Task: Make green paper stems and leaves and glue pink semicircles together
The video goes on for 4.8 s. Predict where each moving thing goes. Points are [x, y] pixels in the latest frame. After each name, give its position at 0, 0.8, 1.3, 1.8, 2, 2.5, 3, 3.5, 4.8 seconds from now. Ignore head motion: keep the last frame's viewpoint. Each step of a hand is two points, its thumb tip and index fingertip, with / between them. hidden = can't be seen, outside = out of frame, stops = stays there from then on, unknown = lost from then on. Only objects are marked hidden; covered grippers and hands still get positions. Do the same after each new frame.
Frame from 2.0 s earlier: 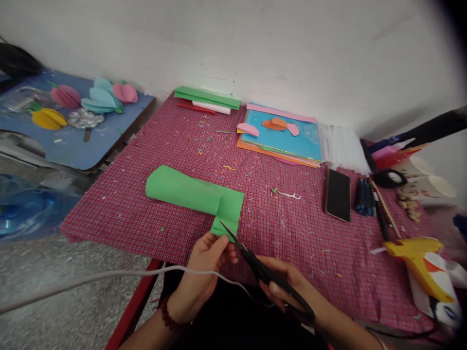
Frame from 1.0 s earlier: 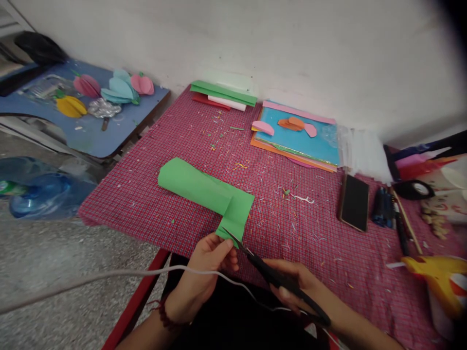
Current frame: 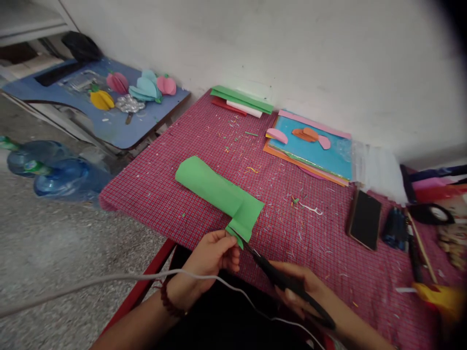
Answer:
black-handled scissors: [274, 273] [272, 272] [272, 271] [272, 272] [272, 271] [273, 274] [273, 270] [274, 273] [249, 259]
small green paper leaf: [238, 240] [235, 242] [235, 242] [236, 241] [236, 239] [234, 243] [232, 243] [222, 238] [224, 235]
left hand: [241, 238]/[236, 249] [241, 237]/[231, 247] [240, 236]/[230, 247] [241, 235]/[231, 246] [241, 235]/[232, 246] [239, 238]/[229, 248] [238, 240]/[229, 248] [227, 242]/[218, 246] [228, 232]/[224, 244]
right hand: [281, 294]/[258, 268] [278, 292]/[257, 267] [276, 292]/[257, 267] [277, 289]/[255, 268] [274, 292]/[255, 269] [278, 297]/[256, 269] [278, 295]/[260, 267] [285, 301]/[256, 266] [251, 275]/[233, 252]

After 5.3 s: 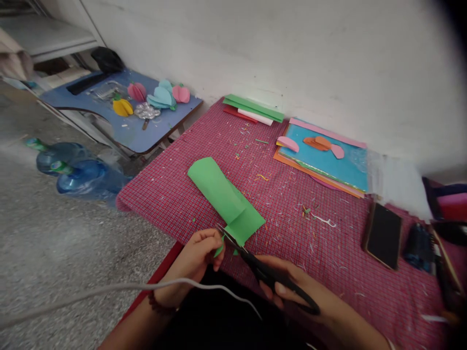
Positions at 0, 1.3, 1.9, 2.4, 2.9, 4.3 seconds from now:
black-handled scissors: [264, 271] [326, 287] [314, 282] stops
small green paper leaf: [219, 250] [238, 234] [296, 233] [289, 221] [288, 220] [286, 218]
left hand: [225, 242]/[217, 252] [241, 233]/[239, 224] [299, 228]/[304, 220] [296, 219]/[297, 214] [293, 218]/[292, 211] [292, 213]/[287, 209]
right hand: [275, 289]/[252, 262] [338, 309]/[326, 278] [306, 242]/[300, 229] [294, 222]/[289, 229] [293, 219]/[289, 225] [288, 222]/[287, 227]

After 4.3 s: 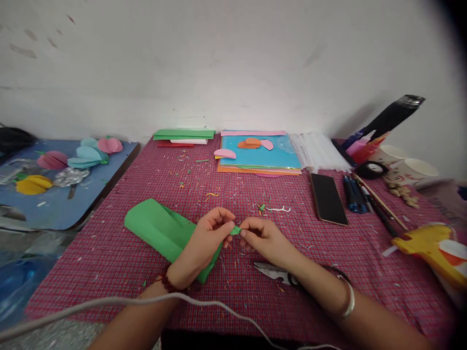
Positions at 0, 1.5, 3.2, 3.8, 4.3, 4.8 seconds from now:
large green paper sheet: [169, 233] [169, 233] [144, 201] [154, 192] stops
small green paper leaf: [236, 230] [240, 225] [265, 163] [255, 158] stops
left hand: [238, 224]/[234, 221] [239, 225]/[234, 229] [157, 228]/[170, 217] [252, 168]/[258, 159] [257, 164]/[256, 161] [258, 168]/[257, 162]
right hand: [239, 233]/[241, 240] [246, 225]/[247, 232] [268, 160]/[268, 165] [258, 158]/[257, 159] stops

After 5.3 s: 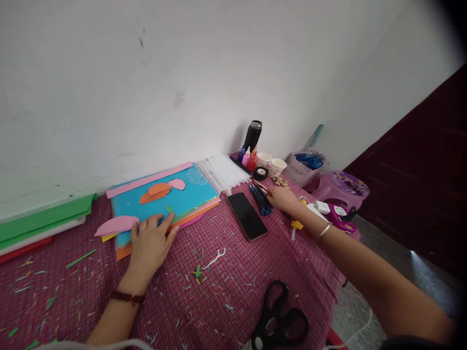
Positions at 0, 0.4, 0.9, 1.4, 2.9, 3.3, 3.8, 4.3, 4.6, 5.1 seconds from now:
red pencil: hidden hidden [270, 191] [268, 191] [272, 191] [273, 170] [202, 171] [176, 187] [185, 194] [187, 194]
right hand: [266, 194]/[269, 196] [269, 193]/[272, 194] [271, 188]/[268, 193] [269, 192]/[264, 195] [278, 200]/[279, 202] [282, 184]/[280, 179] [207, 160]/[215, 171] [183, 181]/[189, 188] [179, 190]/[179, 194] [178, 198]/[178, 200]

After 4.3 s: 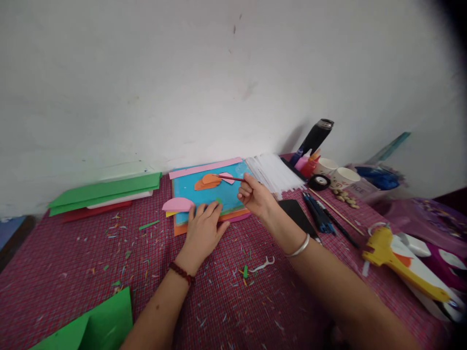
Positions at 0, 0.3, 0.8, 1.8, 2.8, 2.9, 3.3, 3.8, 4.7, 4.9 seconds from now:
red pencil: [235, 179] [239, 188] [241, 188] [238, 189] [238, 190] [238, 191] [238, 190] stops
left hand: [227, 221]/[223, 207] [225, 221]/[223, 206] [225, 221]/[223, 206] [226, 221]/[223, 206] [225, 221]/[222, 206] [225, 221]/[223, 206] [211, 215]/[217, 202] [211, 215]/[217, 201] [212, 220]/[225, 208] [212, 220]/[224, 208]
right hand: [243, 174]/[247, 182] [235, 182]/[234, 186] [231, 190]/[231, 192] [229, 192]/[229, 195] [231, 193]/[230, 196] [230, 193]/[230, 196] [230, 193]/[229, 196] [231, 193]/[231, 196] [232, 196]/[230, 199] [232, 196]/[229, 201]

